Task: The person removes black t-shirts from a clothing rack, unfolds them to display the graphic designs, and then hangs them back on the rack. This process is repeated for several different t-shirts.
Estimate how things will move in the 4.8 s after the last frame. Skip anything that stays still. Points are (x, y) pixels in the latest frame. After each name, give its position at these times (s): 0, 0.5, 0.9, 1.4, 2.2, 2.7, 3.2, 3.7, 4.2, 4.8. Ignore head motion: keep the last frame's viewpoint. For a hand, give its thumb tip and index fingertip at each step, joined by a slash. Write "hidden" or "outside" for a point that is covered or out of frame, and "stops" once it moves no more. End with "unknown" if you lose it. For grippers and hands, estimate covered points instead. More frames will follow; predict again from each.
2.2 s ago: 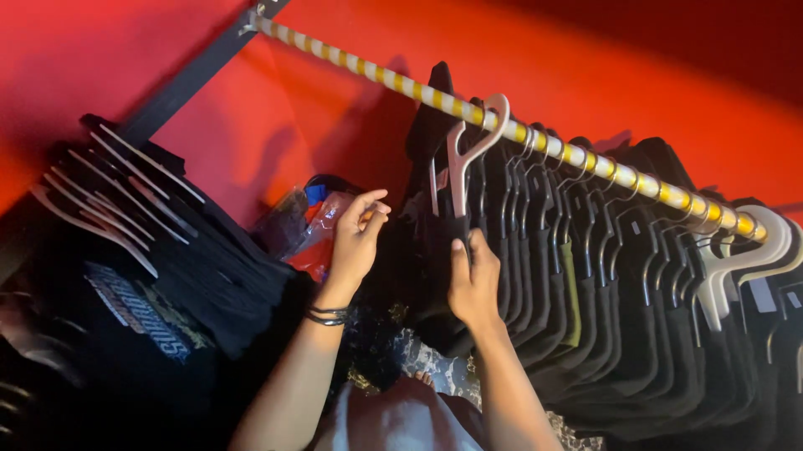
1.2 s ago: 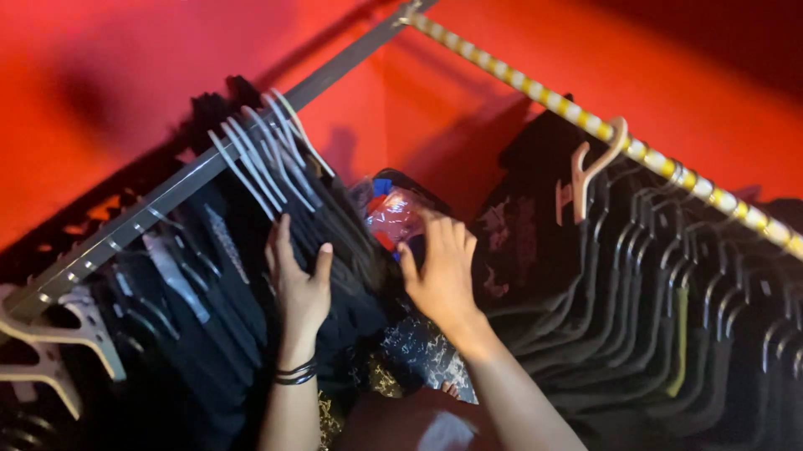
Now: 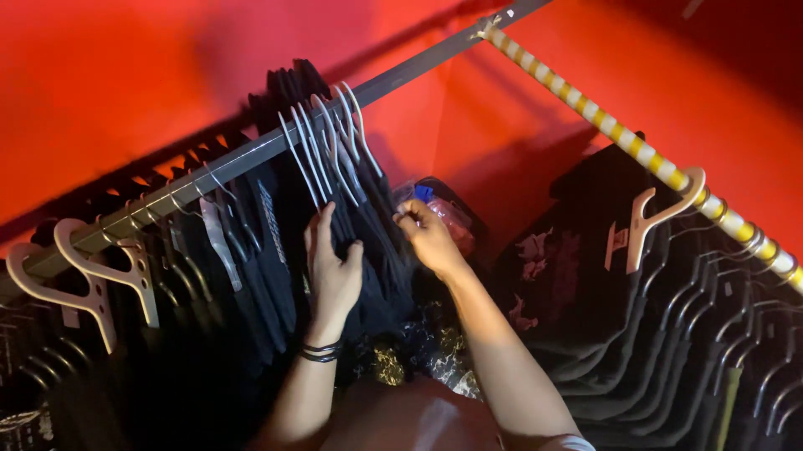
black Kreator t-shirt on white hanger: (389, 225) (396, 220) (396, 211) (412, 211) (504, 408) outside outside outside outside outside
bunch of black t-shirts on white hangers: (355, 244) (361, 247) (353, 244) (353, 241) (335, 213) stops
left hand: (356, 245)/(332, 205) (380, 235)/(397, 204) (371, 238)/(380, 217) (366, 239)/(378, 217) (483, 285)/(499, 258) outside outside outside outside outside
right hand: (396, 219)/(396, 216) (403, 201)/(404, 205) (427, 186)/(428, 195) (460, 214)/(460, 224) outside outside outside outside unknown

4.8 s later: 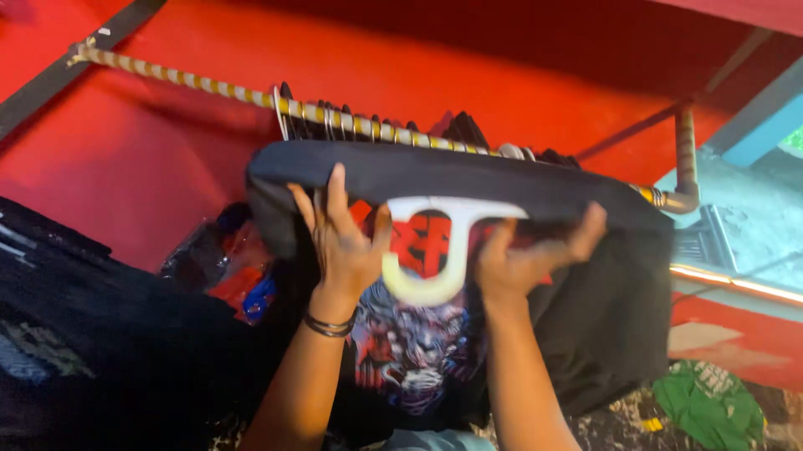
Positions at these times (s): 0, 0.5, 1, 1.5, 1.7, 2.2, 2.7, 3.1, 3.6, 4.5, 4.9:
black Kreator t-shirt on white hanger: (433, 294) (429, 204) (421, 213) (420, 236) (416, 236) (419, 236) (421, 238) (421, 236) (418, 233) (422, 233) (421, 225)
left hand: (383, 207)/(334, 166) (385, 110)/(360, 61) (405, 174)/(399, 132) (370, 227)/(357, 189) (385, 238)/(369, 200) (391, 247)/(389, 211) (388, 249)/(389, 213) (400, 255)/(401, 221) (398, 243)/(396, 195) (412, 199)/(393, 156) (399, 192)/(354, 149)
right hand: (509, 215)/(600, 218) (481, 126)/(519, 74) (447, 184)/(462, 137) (469, 246)/(491, 208) (452, 256)/(472, 217) (441, 253)/(458, 219) (459, 255)/(463, 221) (431, 256)/(446, 226) (442, 238)/(456, 204) (458, 202)/(477, 164) (481, 196)/(516, 164)

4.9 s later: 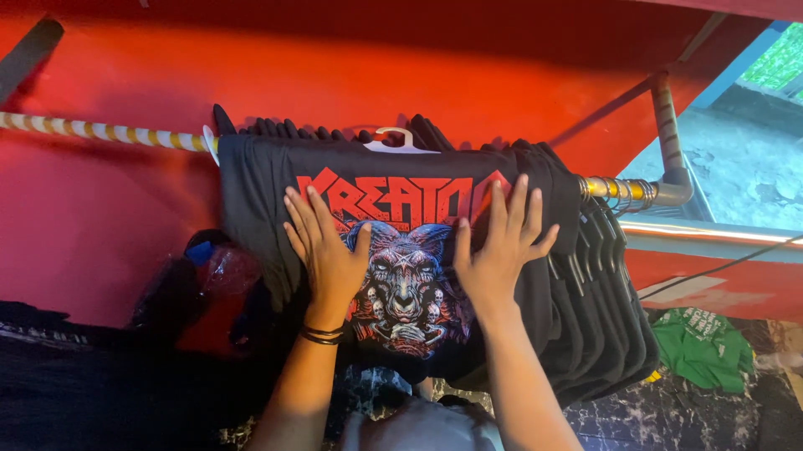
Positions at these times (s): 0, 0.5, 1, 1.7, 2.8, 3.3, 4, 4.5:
black Kreator t-shirt on white hanger: (401, 261) (411, 261) (413, 247) (409, 252) (421, 236) (424, 237) (384, 274) (351, 351)
left hand: (370, 224)/(312, 187) (390, 164)/(375, 152) (381, 153)/(372, 155) (382, 147)/(372, 157) (385, 149)/(373, 155) (383, 149)/(373, 153) (383, 220)/(357, 192) (293, 355)/(269, 313)
right hand: (461, 218)/(494, 180) (439, 160)/(472, 170) (438, 159)/(459, 177) (443, 162)/(454, 167) (446, 140)/(453, 154) (463, 139)/(455, 129) (422, 243)/(411, 213) (378, 438)/(361, 406)

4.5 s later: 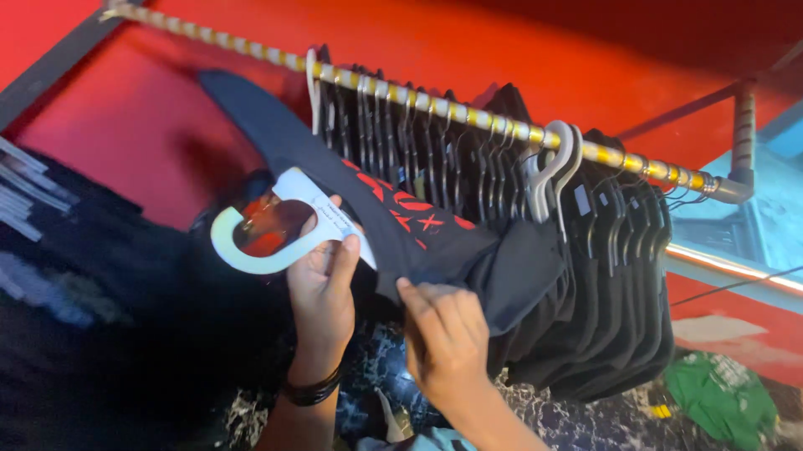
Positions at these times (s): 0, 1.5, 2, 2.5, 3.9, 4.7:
black Kreator t-shirt on white hanger: (401, 244) outside outside outside outside outside
left hand: (352, 238)/(338, 203) outside outside outside outside outside
right hand: (412, 311)/(403, 284) outside outside outside (381, 435)/(391, 421) (365, 429)/(363, 427)

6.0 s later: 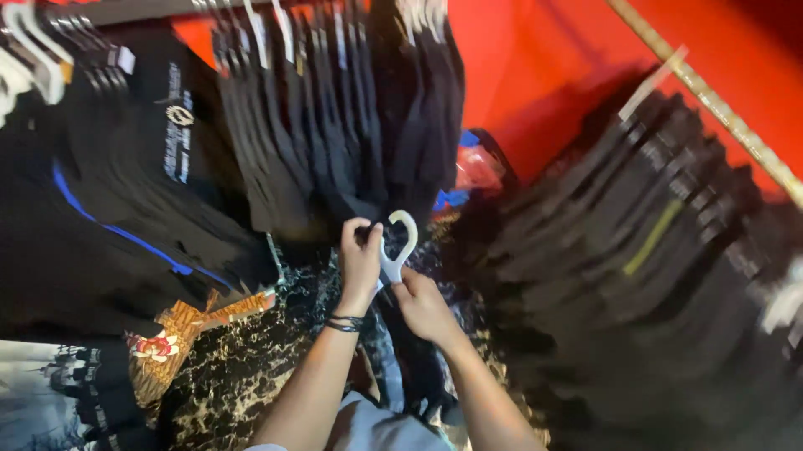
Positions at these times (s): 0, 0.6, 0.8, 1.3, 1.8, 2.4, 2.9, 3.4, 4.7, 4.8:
black Kreator t-shirt on white hanger: (401, 332) (376, 267) (385, 248) (388, 171) (380, 140) (372, 120) (372, 107) (359, 99) stops
black Surabaya t-shirt on white hanger: (452, 106) (452, 106) (452, 106) (452, 106) (452, 106) (452, 106) (452, 106) (456, 106) (487, 108) (490, 106)
bunch of black t-shirts on white hangers: (424, 119) (424, 119) (424, 119) (424, 119) (424, 119) (424, 119) (424, 119) (427, 112) (466, 112) (465, 114)
left hand: (379, 225)/(372, 221) (400, 162)/(403, 154) (397, 131)/(396, 120) (396, 40)/(385, 35) (378, 23)/(358, 28) (367, 14)/(365, 17) (388, 27)/outside (424, 30)/(400, 15) (494, 24)/(470, 17) (494, 26)/(469, 17)
right hand: (393, 282)/(389, 286) (373, 209)/(383, 195) (386, 169)/(390, 153) (408, 108)/(405, 89) (399, 69)/(397, 50) (378, 50)/(377, 28) (368, 49)/(374, 49) (430, 35)/(463, 9) (519, 26)/(518, 34) (525, 21)/(523, 30)

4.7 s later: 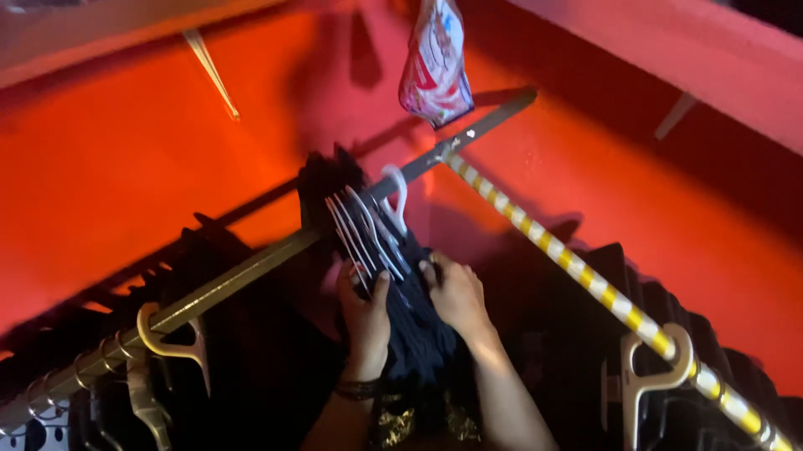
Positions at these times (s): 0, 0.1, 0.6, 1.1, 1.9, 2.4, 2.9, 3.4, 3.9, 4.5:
black Surabaya t-shirt on white hanger: (424, 282) (427, 280) (426, 267) (447, 340) outside outside outside outside outside outside
bunch of black t-shirts on white hangers: (399, 313) (399, 315) (389, 324) (377, 316) (362, 304) stops
left hand: (389, 271)/(355, 261) (390, 272)/(354, 260) (383, 295)/(336, 276) (400, 396)/(365, 344) outside/(458, 425) outside outside outside outside outside
right hand: (422, 269)/(425, 267) (428, 262)/(430, 262) (442, 267)/(448, 270) (452, 369)/(458, 377) outside outside outside outside outside outside

